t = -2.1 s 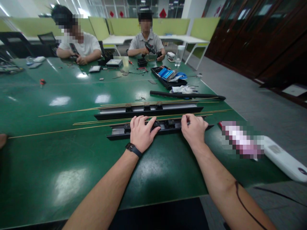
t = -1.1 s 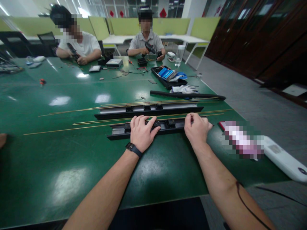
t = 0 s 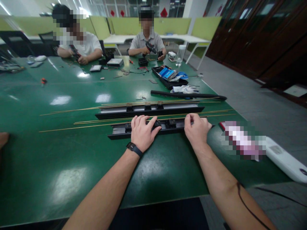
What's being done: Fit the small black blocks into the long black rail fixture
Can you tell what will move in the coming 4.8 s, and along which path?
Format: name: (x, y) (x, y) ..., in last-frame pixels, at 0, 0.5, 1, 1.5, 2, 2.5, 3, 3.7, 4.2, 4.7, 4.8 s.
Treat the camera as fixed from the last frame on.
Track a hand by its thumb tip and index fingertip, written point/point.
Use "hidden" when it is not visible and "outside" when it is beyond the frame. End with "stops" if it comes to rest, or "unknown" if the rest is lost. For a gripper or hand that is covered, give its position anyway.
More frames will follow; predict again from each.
long thin brass rod: (139, 122) (145, 121) (151, 120) (156, 120) (158, 120) (162, 120) (168, 119) (172, 119) (176, 119) (180, 118) (180, 118)

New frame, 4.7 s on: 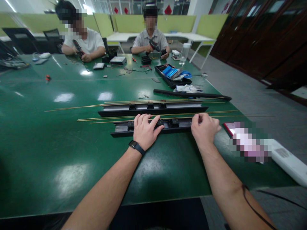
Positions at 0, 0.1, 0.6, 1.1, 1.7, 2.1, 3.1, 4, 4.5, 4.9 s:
long thin brass rod: (183, 118) (183, 117) (187, 118) (190, 118) (191, 117) (195, 117) (201, 117) (203, 117) (207, 117) (208, 117)

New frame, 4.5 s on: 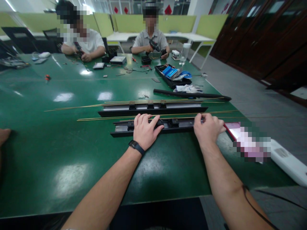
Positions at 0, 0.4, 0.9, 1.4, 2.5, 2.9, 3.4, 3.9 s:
long thin brass rod: (207, 117) (208, 117) (213, 117) (213, 118) (208, 117) (199, 117) (195, 117) (192, 118)
right hand: (200, 116)/(200, 117) (196, 116)/(197, 117) (204, 116)/(203, 117) (206, 117)/(205, 117) (198, 117)/(197, 118) (190, 118)/(189, 118) (191, 118)/(190, 119) (192, 117)/(192, 118)

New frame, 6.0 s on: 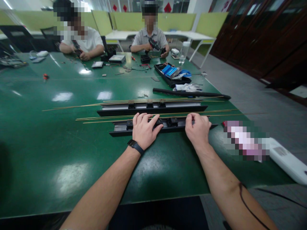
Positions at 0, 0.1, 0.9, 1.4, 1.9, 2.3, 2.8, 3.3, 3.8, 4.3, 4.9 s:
long thin brass rod: (176, 117) (175, 117) (174, 119) (172, 119) (169, 119) (167, 119) (163, 119) (159, 120) (156, 120) (152, 120) (149, 121)

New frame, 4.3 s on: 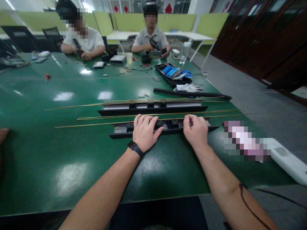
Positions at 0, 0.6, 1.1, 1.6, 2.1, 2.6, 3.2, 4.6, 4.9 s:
long thin brass rod: (153, 120) (150, 121) (146, 121) (144, 121) (142, 121) (141, 121) (138, 121) (130, 122) (129, 122)

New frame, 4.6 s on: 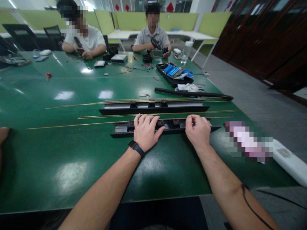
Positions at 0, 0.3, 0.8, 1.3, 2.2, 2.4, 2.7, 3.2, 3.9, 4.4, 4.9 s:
long thin brass rod: (131, 121) (130, 121) (128, 121) (126, 121) (124, 122) (123, 122) (123, 122) (123, 122) (120, 121) (120, 122) (122, 122)

